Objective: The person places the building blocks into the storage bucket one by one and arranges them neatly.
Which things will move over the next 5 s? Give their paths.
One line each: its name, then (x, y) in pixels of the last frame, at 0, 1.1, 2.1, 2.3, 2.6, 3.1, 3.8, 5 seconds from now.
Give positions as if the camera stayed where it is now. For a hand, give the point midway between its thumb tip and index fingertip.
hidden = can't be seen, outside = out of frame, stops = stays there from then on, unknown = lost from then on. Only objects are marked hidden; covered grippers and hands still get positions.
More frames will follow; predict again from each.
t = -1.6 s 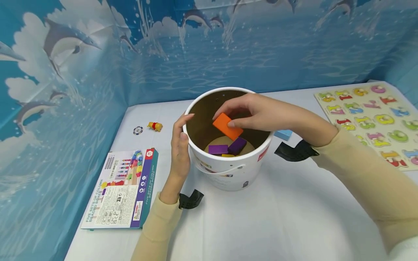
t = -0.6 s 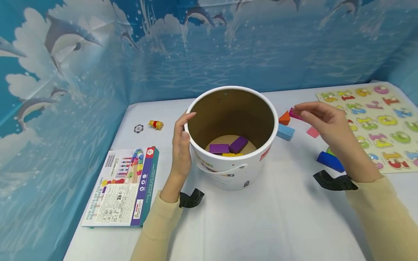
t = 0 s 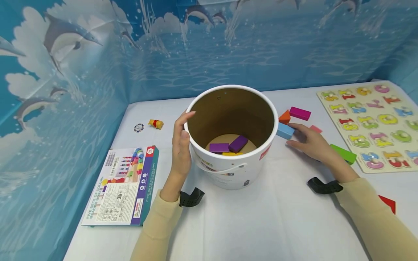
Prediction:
light blue block: (285, 130) (284, 142) (241, 103) (232, 111) (232, 124) (225, 137) (217, 151) (217, 151)
right hand: (294, 133) (295, 130) (254, 88) (239, 97) (232, 117) (229, 111) (298, 110) (284, 114)

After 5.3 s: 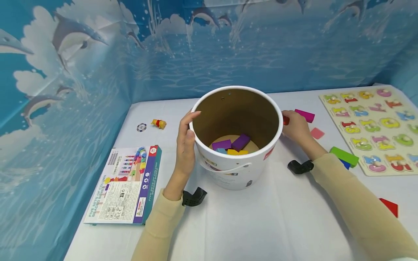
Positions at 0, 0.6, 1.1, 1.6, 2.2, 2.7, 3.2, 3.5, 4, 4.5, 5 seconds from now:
orange triangular block: (286, 120) (291, 118) (303, 99) (254, 105) (233, 125) (231, 152) stops
magenta block: (306, 115) (306, 115) (306, 115) (306, 115) (306, 115) (306, 115) (306, 115) (306, 115) (306, 115) (290, 120) (286, 129)
right hand: (284, 120) (299, 112) (319, 95) (269, 105) (239, 123) (254, 117) (324, 126) (328, 126) (304, 117) (302, 117) (294, 124)

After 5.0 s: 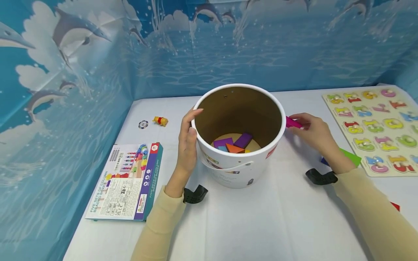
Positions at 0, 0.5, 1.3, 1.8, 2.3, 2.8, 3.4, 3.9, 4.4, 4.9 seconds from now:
magenta block: (294, 123) (308, 107) (267, 101) (256, 114) (243, 129) hidden hidden hidden hidden hidden
dark blue block: (325, 161) (325, 161) (325, 161) (325, 161) (325, 161) (325, 161) (325, 161) (325, 161) (327, 164) (303, 179)
right hand: (296, 122) (320, 106) (274, 98) (257, 108) (243, 127) (256, 116) (380, 152) (333, 168) (331, 168) (313, 170)

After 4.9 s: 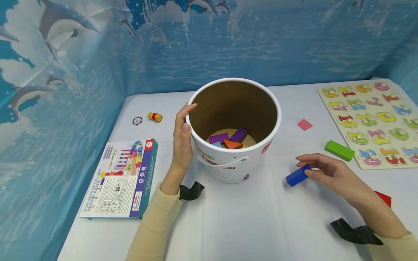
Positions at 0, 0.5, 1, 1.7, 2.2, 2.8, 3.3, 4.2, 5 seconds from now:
dark blue block: (298, 175) (292, 126) (259, 90) (242, 116) (232, 130) hidden hidden hidden hidden
green block: (340, 150) (340, 150) (340, 150) (340, 150) (340, 150) (340, 150) (340, 150) (331, 150) (293, 158)
right hand: (308, 164) (309, 115) (281, 85) (249, 108) (235, 123) (308, 112) (333, 135) (323, 146) (287, 148)

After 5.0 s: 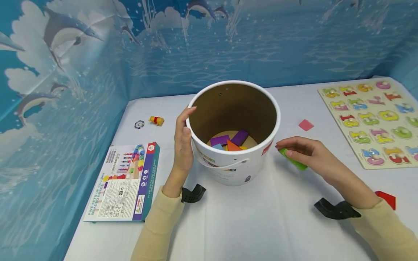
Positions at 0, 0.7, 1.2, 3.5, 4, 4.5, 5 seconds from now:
green block: (294, 159) (304, 138) (285, 104) (251, 144) stops
red block: (387, 199) (387, 199) (387, 199) (387, 199) (373, 195) (301, 191) (269, 117)
right hand: (287, 149) (305, 123) (288, 86) (392, 188) (364, 190) (297, 193) (263, 120)

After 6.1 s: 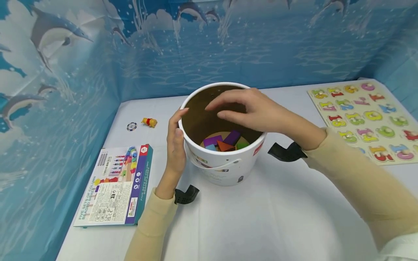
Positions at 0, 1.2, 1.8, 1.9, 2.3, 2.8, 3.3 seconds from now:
pink square block: hidden (289, 123) (284, 122) (281, 124) (280, 130) (290, 107) hidden
right hand: (222, 116) (289, 119) (285, 119) (284, 121) (286, 123) (301, 99) unknown

